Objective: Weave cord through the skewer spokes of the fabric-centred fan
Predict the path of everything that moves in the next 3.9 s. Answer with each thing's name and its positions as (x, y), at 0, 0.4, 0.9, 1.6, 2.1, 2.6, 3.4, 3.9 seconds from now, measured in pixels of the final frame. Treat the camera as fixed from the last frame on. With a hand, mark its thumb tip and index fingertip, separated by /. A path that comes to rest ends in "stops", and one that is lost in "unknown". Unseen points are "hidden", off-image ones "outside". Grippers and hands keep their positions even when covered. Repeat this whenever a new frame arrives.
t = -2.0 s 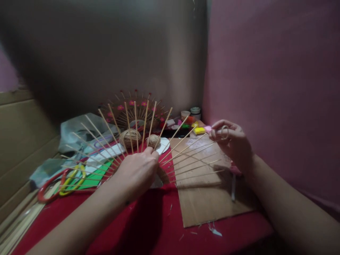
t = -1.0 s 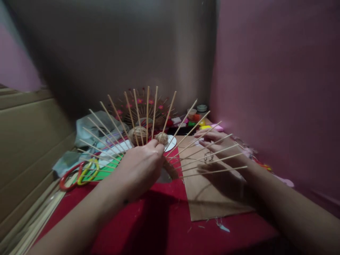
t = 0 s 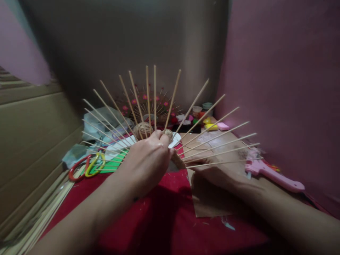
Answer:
skewer fan with fabric centre: (154, 149) (154, 145) (161, 137) (160, 133) (152, 133) (148, 130) (146, 129) (139, 126)
jute cord: (186, 165) (180, 159) (186, 155) (190, 152) (187, 162) (188, 161) (198, 160) hidden
left hand: (172, 149)/(167, 148) (172, 144)/(170, 140) (179, 162)/(181, 168) (173, 145)/(174, 147) (174, 147)/(174, 150) (166, 149)/(165, 155) (162, 149)/(162, 153) (156, 145)/(153, 148)
right hand: (186, 167)/(181, 167) (179, 161)/(187, 175) (182, 145)/(194, 154) (190, 145)/(198, 157) (186, 149)/(190, 159) (189, 155)/(187, 154) (199, 154)/(201, 155) unknown

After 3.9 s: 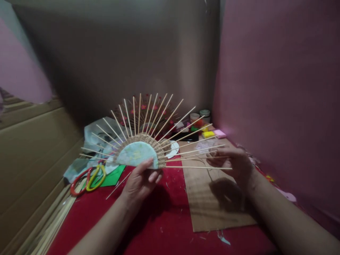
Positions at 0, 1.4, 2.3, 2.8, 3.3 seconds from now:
skewer fan with fabric centre: (138, 144) (128, 143) (139, 149) (143, 151) (144, 153)
jute cord: hidden (189, 168) (173, 167) (175, 167) (174, 173)
left hand: (155, 161)/(152, 164) (146, 159)/(141, 162) (160, 162)/(161, 166) (164, 163)/(164, 169) (169, 168)/(168, 171)

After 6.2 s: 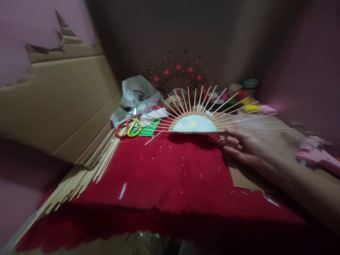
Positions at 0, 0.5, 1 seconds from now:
right hand: (223, 131)/(231, 134) (223, 131)/(229, 134) (226, 135)/(225, 136)

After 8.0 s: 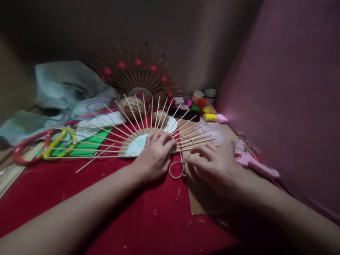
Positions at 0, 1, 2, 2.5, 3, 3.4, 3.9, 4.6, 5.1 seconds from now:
jute cord: (180, 167) (186, 147) (183, 143) (182, 142) (187, 138) (188, 141) (184, 142) (184, 142) (190, 139)
left hand: (170, 154)/(178, 145) (177, 152)/(179, 147) (177, 153)/(182, 147) (178, 153)/(184, 150) stops
right hand: (201, 168)/(186, 163) (193, 143)/(195, 145) (182, 134)/(186, 137) (182, 135)/(186, 136) (191, 134)/(193, 133) (205, 132)/(204, 133) (193, 148)/(191, 151) (192, 148)/(190, 150) (209, 142)/(207, 144)

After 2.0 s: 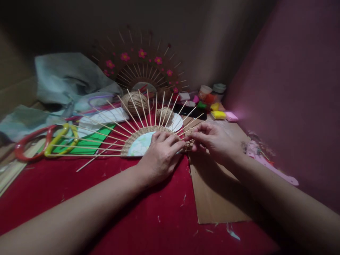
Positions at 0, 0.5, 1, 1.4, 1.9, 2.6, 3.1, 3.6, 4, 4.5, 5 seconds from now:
jute cord: (189, 143) (188, 142) (193, 138) (195, 141) (190, 141) (190, 141) (196, 138) (188, 139) stops
right hand: (189, 133)/(193, 136) (188, 134)/(192, 136) (199, 134)/(201, 132) (215, 132)/(214, 133) (199, 148)/(197, 151) (198, 148)/(197, 151) (217, 142)/(215, 144) (192, 148)/(185, 149) (193, 148)/(187, 151) (193, 149)/(187, 151) (189, 148)/(184, 150)

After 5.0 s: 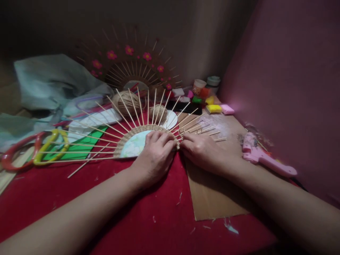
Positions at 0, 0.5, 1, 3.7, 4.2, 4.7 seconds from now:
skewer fan with fabric centre: (146, 132) (146, 132) (146, 132) (147, 132) (151, 132) (152, 132)
jute cord: (181, 137) (180, 137) (183, 140) (188, 138) (183, 141) (184, 141)
scissors with red and yellow handles: (42, 145) (42, 145) (42, 145) (24, 117) (129, 166) (143, 164)
left hand: (176, 150)/(178, 148) (175, 150)/(178, 147) (176, 150)/(180, 147) (60, 125)/(34, 108) (124, 174)/(127, 159) (146, 171)/(138, 163)
right hand: (183, 146)/(179, 147) (184, 145)/(180, 147) (187, 145)/(185, 148) (195, 138)/(184, 129) (184, 140)/(184, 144) (186, 140)/(185, 143)

